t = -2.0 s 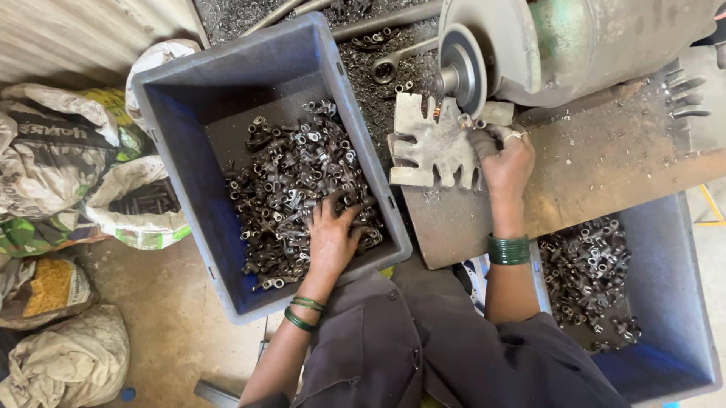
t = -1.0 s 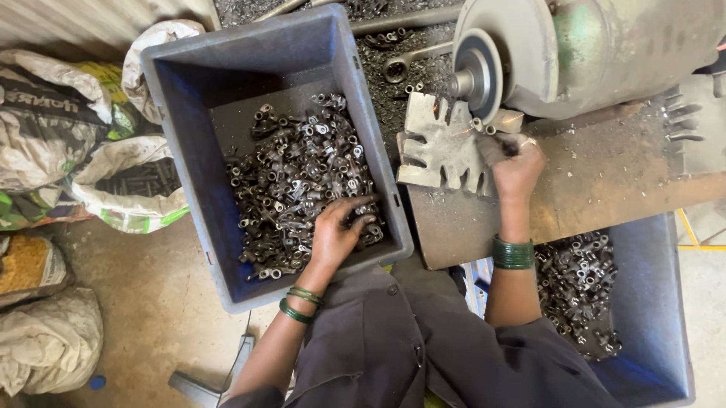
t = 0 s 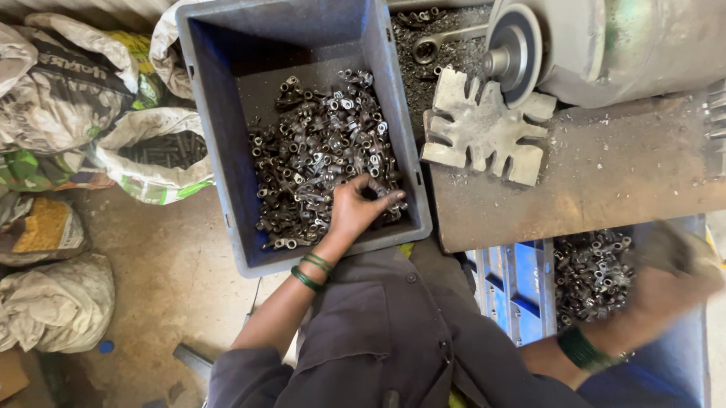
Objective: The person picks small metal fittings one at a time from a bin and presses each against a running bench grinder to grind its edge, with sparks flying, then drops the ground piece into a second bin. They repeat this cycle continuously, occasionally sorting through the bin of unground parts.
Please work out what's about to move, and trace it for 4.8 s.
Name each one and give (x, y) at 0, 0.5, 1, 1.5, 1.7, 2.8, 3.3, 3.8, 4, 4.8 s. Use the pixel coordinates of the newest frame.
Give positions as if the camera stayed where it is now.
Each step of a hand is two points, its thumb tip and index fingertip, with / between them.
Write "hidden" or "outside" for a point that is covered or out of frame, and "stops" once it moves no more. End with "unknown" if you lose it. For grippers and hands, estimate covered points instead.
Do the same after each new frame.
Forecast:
small metal fitting: (378, 190) (393, 190) (432, 162) (497, 139) (499, 136) (504, 117) (512, 128) (503, 113) (509, 120) (564, 124)
left hand: (397, 196)/(378, 196) (386, 175)/(379, 191) (420, 146)/(410, 156) (373, 98)/(360, 66) (370, 94)/(355, 63) (350, 100)/(358, 95) (385, 180)/(391, 169) (371, 171)/(380, 160) (381, 177)/(385, 165) (371, 169)/(373, 168)
right hand: (650, 228)/(656, 219) (422, 203)/(425, 191) (440, 173)/(448, 157) (499, 154)/(512, 143) (498, 151)/(510, 141) (503, 127)/(515, 122) (506, 140)/(517, 143) (501, 126)/(514, 122) (505, 132)/(518, 131) (568, 137)/(579, 129)

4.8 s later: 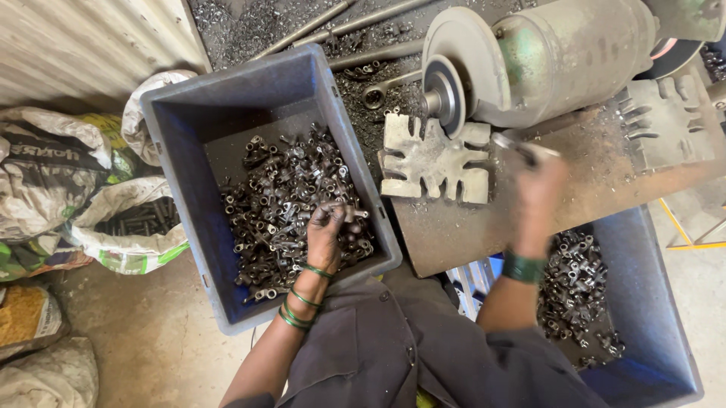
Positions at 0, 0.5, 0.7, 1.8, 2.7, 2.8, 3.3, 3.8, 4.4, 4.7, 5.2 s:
small metal fitting: (353, 213) (370, 221) (369, 219) (369, 222) (459, 149) (456, 148) (453, 143) (452, 149) (458, 145) (461, 148) hidden
left hand: (340, 208)/(343, 207) (360, 211)/(362, 217) (360, 207)/(361, 213) (367, 212)/(364, 222) (375, 245)/(371, 215) (378, 248)/(374, 218) (380, 250)/(380, 226) (372, 239)/(368, 217) (376, 237)/(375, 219) (379, 235)/(376, 218) (386, 237)/(377, 218)
right hand: (512, 154)/(520, 145) (481, 226)/(478, 202) (407, 228)/(410, 217) (372, 233)/(377, 215) (457, 163)/(468, 154) (457, 161)/(469, 153) (456, 154)/(466, 144) (454, 161)/(465, 158) (458, 156)/(468, 152) (462, 159)/(473, 157) (632, 239)/(634, 226)

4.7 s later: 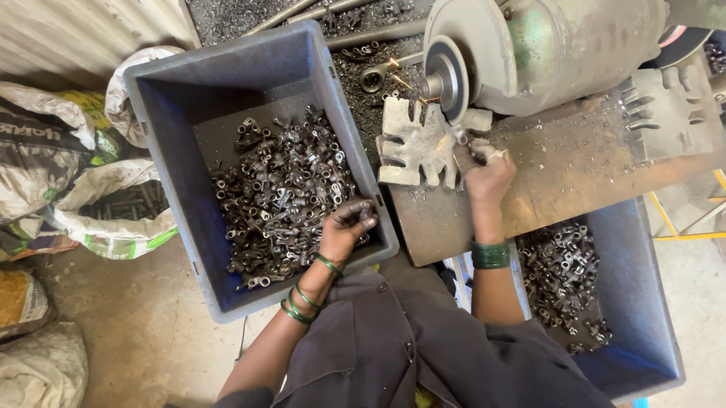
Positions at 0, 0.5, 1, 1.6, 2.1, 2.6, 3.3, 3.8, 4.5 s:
small metal fitting: (364, 213) (364, 216) (369, 215) (366, 210) (375, 216) (441, 145) (454, 135) (455, 134) (446, 129)
left hand: (374, 223)/(372, 206) (382, 225)/(373, 205) (385, 225)/(376, 207) (381, 225)/(365, 177) (369, 223)/(381, 192) (301, 128)/(282, 103) (265, 137)/(240, 122) (272, 146)/(252, 121) (248, 112)/(228, 109)
right hand: (461, 147)/(472, 144) (628, 230)/(630, 217) (457, 201)/(459, 197) (393, 230)/(385, 210) (388, 222)/(383, 216) (440, 159)/(447, 152) (456, 147)/(466, 141) (459, 142)/(467, 137) (452, 141)/(464, 133)

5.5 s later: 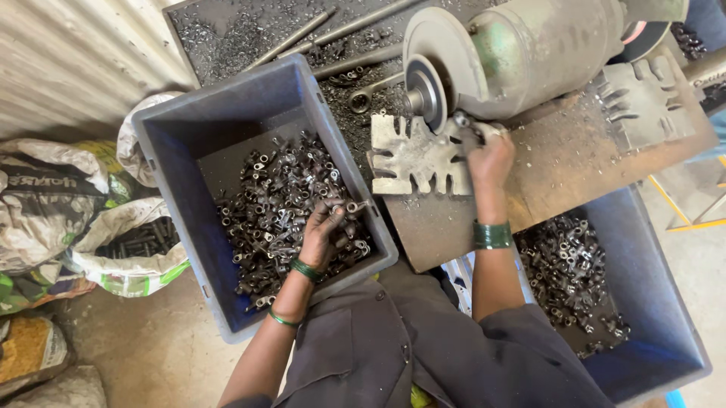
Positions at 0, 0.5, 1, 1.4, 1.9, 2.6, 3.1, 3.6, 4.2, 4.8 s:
small metal fitting: (349, 207) (371, 218) (361, 203) (366, 221) (452, 165) (446, 156) (443, 158) (452, 152) (463, 156) (461, 157)
left hand: (340, 210)/(342, 204) (359, 216)/(362, 208) (352, 210)/(351, 205) (363, 226)/(360, 218) (369, 252)/(365, 221) outside (489, 406)/(508, 386) outside outside outside/(394, 383)
right hand: (469, 133)/(478, 124) (555, 206)/(548, 193) (392, 226)/(397, 218) (373, 232)/(373, 213) (451, 173)/(453, 161) (452, 165)/(459, 154) (448, 167)/(457, 158) (466, 168)/(465, 155) (472, 171)/(472, 161) (470, 172)/(474, 162)

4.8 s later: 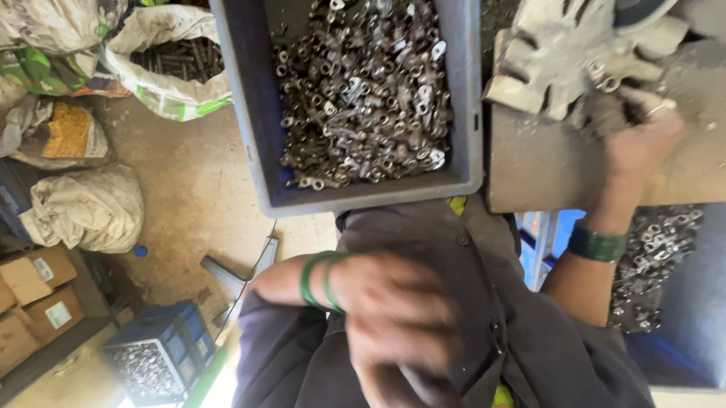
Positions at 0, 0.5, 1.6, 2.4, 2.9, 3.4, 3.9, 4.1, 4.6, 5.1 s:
small metal fitting: (604, 77) (595, 78) (603, 45) (604, 48) (594, 48) (614, 49) hidden hidden hidden hidden
small metal fitting: hidden hidden hidden hidden (422, 50) (425, 64) (456, 99) (461, 105) (461, 105) (452, 103)
left hand: (435, 379)/(453, 351) outside (339, 1)/outside outside (426, 58)/(428, 35) (439, 75)/(436, 51) (457, 83)/(455, 78) (464, 85)/(460, 84) (464, 86)/(459, 85) (450, 84)/(440, 92)
right hand: (604, 103)/(616, 90) (593, 96)/(607, 89) (603, 60)/(621, 56) (598, 65)/(612, 65) (593, 67)/(607, 64) (604, 69)/(621, 68) outside (613, 148)/(615, 147) (506, 129)/(508, 118) (458, 132)/(467, 108)

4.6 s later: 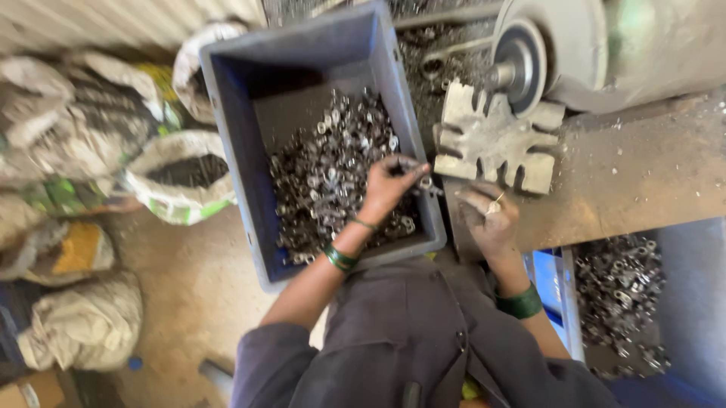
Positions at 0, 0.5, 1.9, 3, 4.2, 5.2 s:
small metal fitting: (425, 182) (417, 182) (515, 130) (514, 135) (515, 125) hidden
small metal fitting: hidden hidden hidden hidden (384, 161) (393, 206)
left hand: (424, 168)/(420, 168) (413, 168)/(407, 175) (343, 104)/(320, 90) (282, 74)/(290, 70) (377, 153)/(384, 158) (404, 212)/(392, 195)
right hand: (461, 197)/(460, 189) (424, 204)/(428, 185) (516, 143)/(531, 135) (512, 148)/(522, 145) (516, 134)/(530, 132) (495, 211)/(496, 199)

